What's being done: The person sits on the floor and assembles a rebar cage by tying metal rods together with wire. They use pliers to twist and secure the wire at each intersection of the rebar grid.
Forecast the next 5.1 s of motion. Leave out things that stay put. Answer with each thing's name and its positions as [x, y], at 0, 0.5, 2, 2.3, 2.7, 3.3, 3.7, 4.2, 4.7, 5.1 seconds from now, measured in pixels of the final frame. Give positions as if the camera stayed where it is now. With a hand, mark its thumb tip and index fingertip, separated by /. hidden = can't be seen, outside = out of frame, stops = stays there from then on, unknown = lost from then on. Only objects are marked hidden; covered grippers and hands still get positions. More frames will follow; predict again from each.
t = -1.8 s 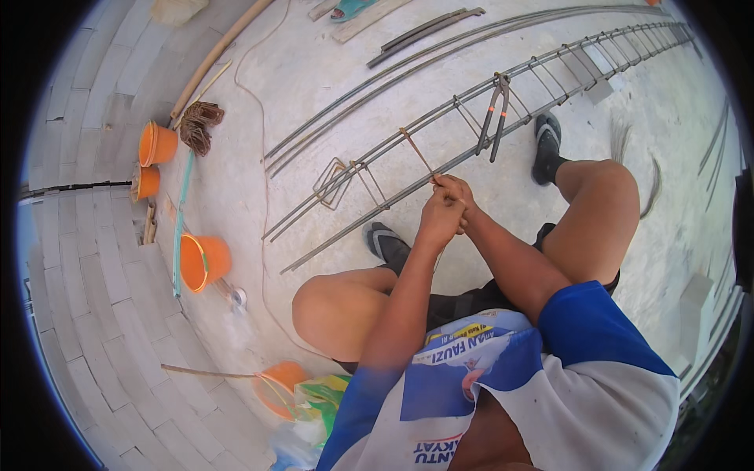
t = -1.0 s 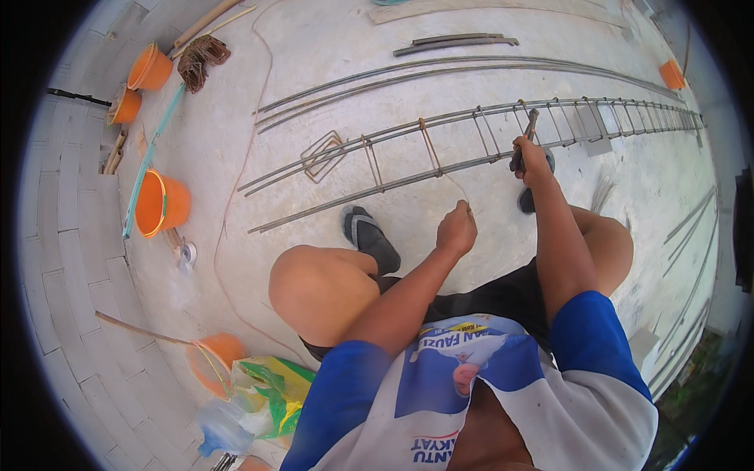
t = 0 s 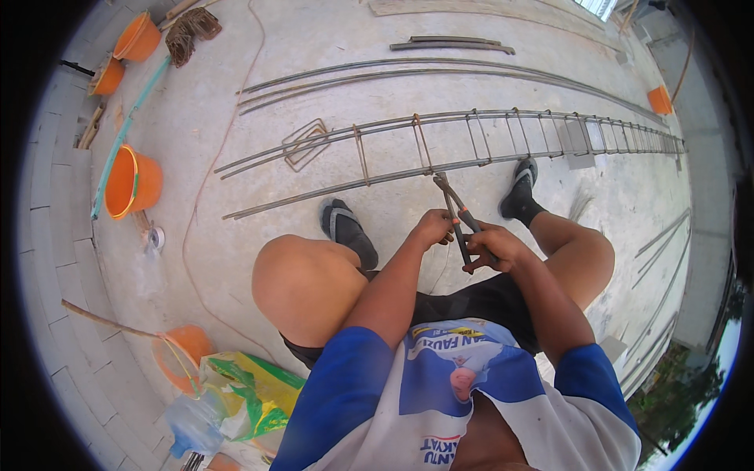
black pliers with orange bands: [458, 218] [457, 214] [465, 193] [468, 194] [473, 209] [471, 192] [467, 208] [463, 204] stops
thin tie wire: [449, 244] [449, 241] hidden hidden [478, 265] [474, 266] [472, 267] [482, 258] [475, 243] [469, 230]
left hand: [456, 221]/[458, 223] [453, 215]/[456, 216] [466, 174]/[471, 183] [467, 174]/[471, 184] [462, 176]/[470, 183] [469, 171]/[474, 180] [459, 173]/[469, 183] [453, 169]/[462, 184] [443, 168]/[450, 184] [447, 173]/[448, 183]
right hand: [469, 244]/[458, 224] [464, 237]/[460, 221] [489, 224]/[495, 215] [487, 216]/[495, 213] [482, 236]/[480, 241] [495, 214]/[503, 203] [474, 234]/[480, 243] [473, 233]/[482, 232] [462, 230]/[472, 226] [459, 230]/[471, 227]

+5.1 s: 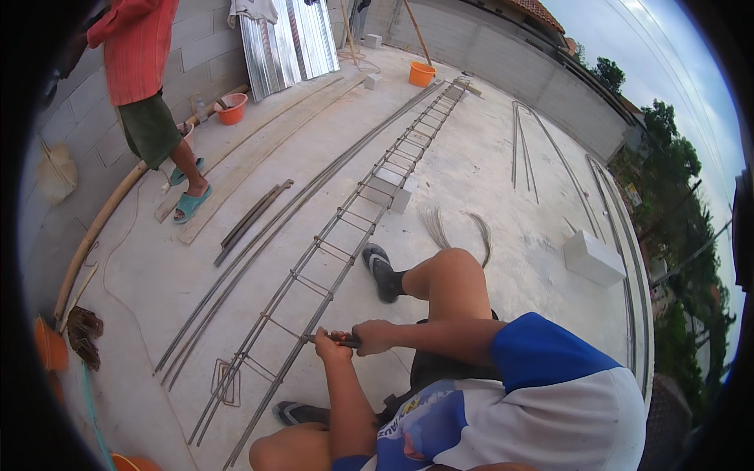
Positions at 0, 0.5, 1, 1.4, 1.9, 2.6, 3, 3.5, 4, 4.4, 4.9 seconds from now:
black pliers with orange bands: [339, 339] [299, 327] [207, 373] [159, 433] [241, 367] [320, 281] [330, 264] stops
thin tie wire: [360, 351] [342, 349] [274, 348] [293, 393] [273, 283] [304, 180] [311, 204] [274, 255] [246, 314] [280, 301] [295, 317]
left hand: [317, 327]/[325, 331] [275, 313]/[270, 316] [188, 359]/[186, 365] [123, 411]/[126, 413] [214, 360]/[206, 345] [302, 258]/[304, 266] [258, 237]/[238, 236] [221, 333]/[223, 341] [240, 326]/[237, 330] [225, 313]/[221, 307] [267, 319]/[265, 322]
right hand: [357, 356]/[364, 343] [341, 341]/[342, 330] [286, 368]/[286, 363] [330, 375]/[329, 372] [330, 225]/[329, 224] [357, 205]/[352, 204] [365, 219]/[359, 219] [350, 228]/[343, 228] [267, 327]/[247, 301] [301, 302]/[292, 303] [298, 317]/[295, 319]

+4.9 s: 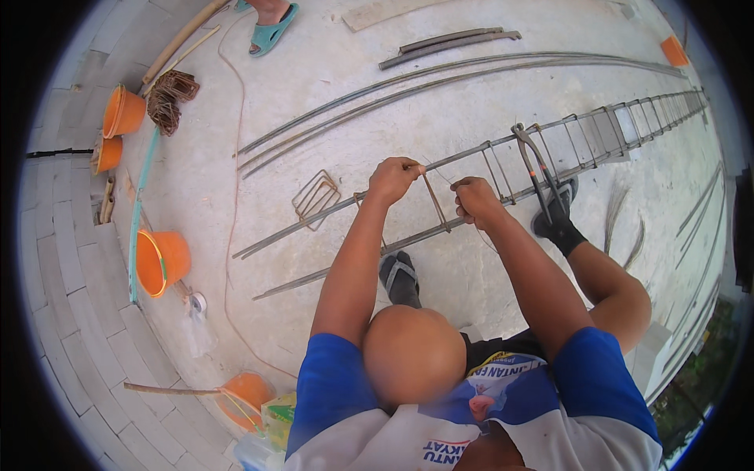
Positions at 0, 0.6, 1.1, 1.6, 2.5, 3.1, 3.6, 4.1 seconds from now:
thin tie wire: [454, 188] [418, 164] [418, 164] [421, 174] [422, 175] [424, 173] [425, 173] [427, 164]
left hand: [422, 170]/[415, 168] [420, 155]/[419, 154] [413, 147]/[416, 151] [415, 173]/[415, 174] [420, 177]/[412, 163] [421, 168]/[421, 166] stops
right hand: [459, 193]/[451, 190] [423, 175]/[424, 178] [423, 175]/[426, 182] [426, 179]/[427, 183] [428, 178]/[430, 184] [428, 177]/[429, 183] [432, 181]/[434, 185] [442, 155]/[445, 156]

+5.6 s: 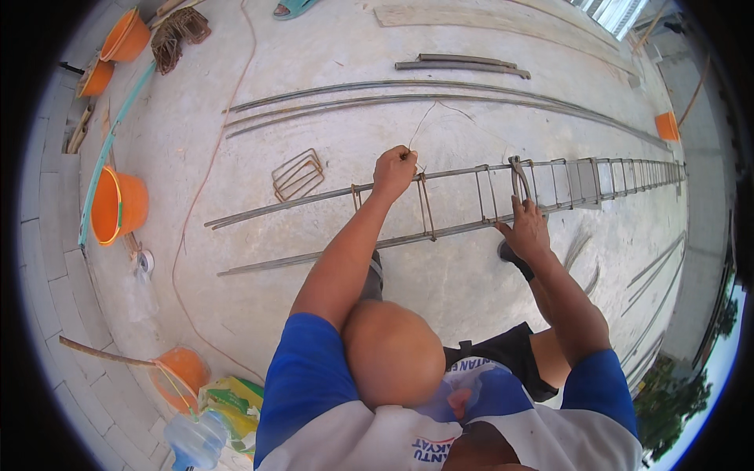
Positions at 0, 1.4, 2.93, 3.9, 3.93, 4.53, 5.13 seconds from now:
black pliers with orange bands: [523, 194] [459, 135] [435, 124] [448, 130] [448, 131] [452, 128] [458, 141]
thin tie wire: [429, 110] [397, 122] hidden [528, 82] [526, 74] [539, 84] [508, 58]
left hand: [414, 153]/[411, 162] [406, 145]/[411, 155] [458, 138]/[448, 143] [468, 149]/[458, 141] [469, 150]/[457, 139] [470, 140]/[464, 134] [477, 144]/[471, 141]
right hand: [497, 227]/[509, 201] [478, 148]/[456, 135] [438, 120]/[432, 110] [459, 117]/[460, 110] [463, 119]/[464, 113] [465, 116]/[466, 107] [485, 132]/[486, 131]

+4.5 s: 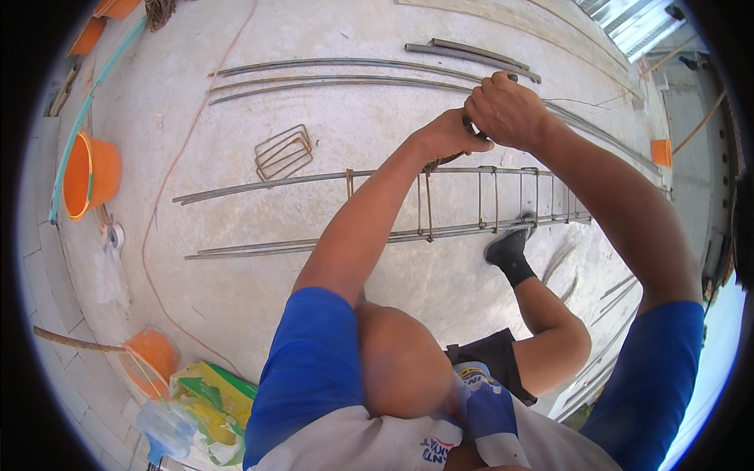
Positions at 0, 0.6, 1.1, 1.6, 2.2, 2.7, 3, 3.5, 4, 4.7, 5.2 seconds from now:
black pliers with orange bands: [472, 127] [474, 141] [478, 144] [484, 148] [469, 139] [484, 196] [449, 227] [476, 212] [512, 209] stops
thin tie wire: [571, 100] [547, 67] [522, 39] [525, 44] [529, 49] [517, 249] [449, 305] [633, 209] [581, 212] [532, 343] [383, 263]
left hand: [487, 143]/[479, 134] [490, 147]/[484, 142] [487, 139]/[486, 124] [489, 155]/[482, 138] [476, 158]/[472, 127] [435, 181]/[422, 193] [464, 208]/[454, 202] [496, 178]/[474, 179] [575, 126]/[553, 107] [522, 368]/[485, 338] [310, 228]/[304, 210]
right hand: [486, 116]/[489, 107] [504, 137]/[505, 136] [493, 122]/[490, 105] [513, 148]/[504, 137] [489, 134]/[482, 115] [496, 217]/[487, 204] [454, 247]/[453, 219] [612, 241]/[594, 231] [573, 259]/[565, 243] [550, 358]/[539, 321] [395, 275]/[386, 266]

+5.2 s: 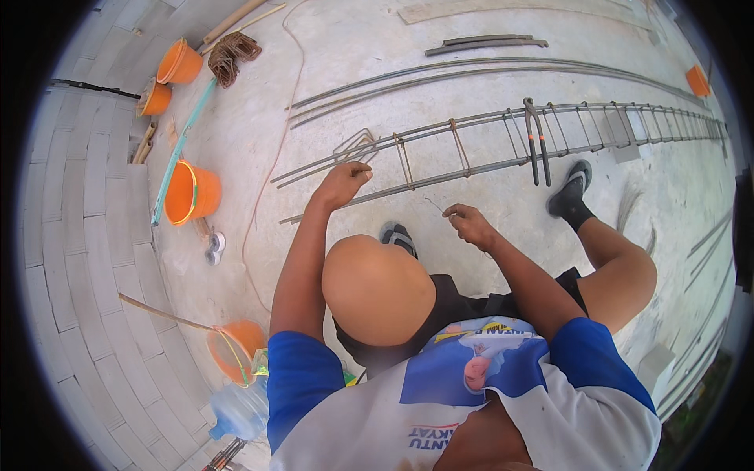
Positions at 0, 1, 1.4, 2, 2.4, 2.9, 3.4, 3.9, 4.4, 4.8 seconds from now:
thin tie wire: [441, 211] [405, 188] [405, 187] [407, 189] [408, 193] [409, 192] [410, 192] [418, 189] [415, 188] [424, 197]
left hand: [370, 176]/[367, 170] [403, 177]/[398, 169] [398, 175]/[398, 179] [399, 177]/[401, 181] [402, 196]/[403, 193] [401, 196]/[397, 192] [406, 183]/[407, 180] [414, 180]/[417, 180] [409, 188]/[409, 185] [406, 195]/[413, 190]
right hand: [453, 219]/[445, 215] [410, 195]/[405, 194] [413, 195]/[412, 196] [410, 192]/[414, 198] [412, 190]/[416, 196] [410, 191]/[418, 199] [412, 192]/[419, 197] [416, 193]/[422, 197] [415, 192]/[421, 197] [433, 201]/[438, 204]

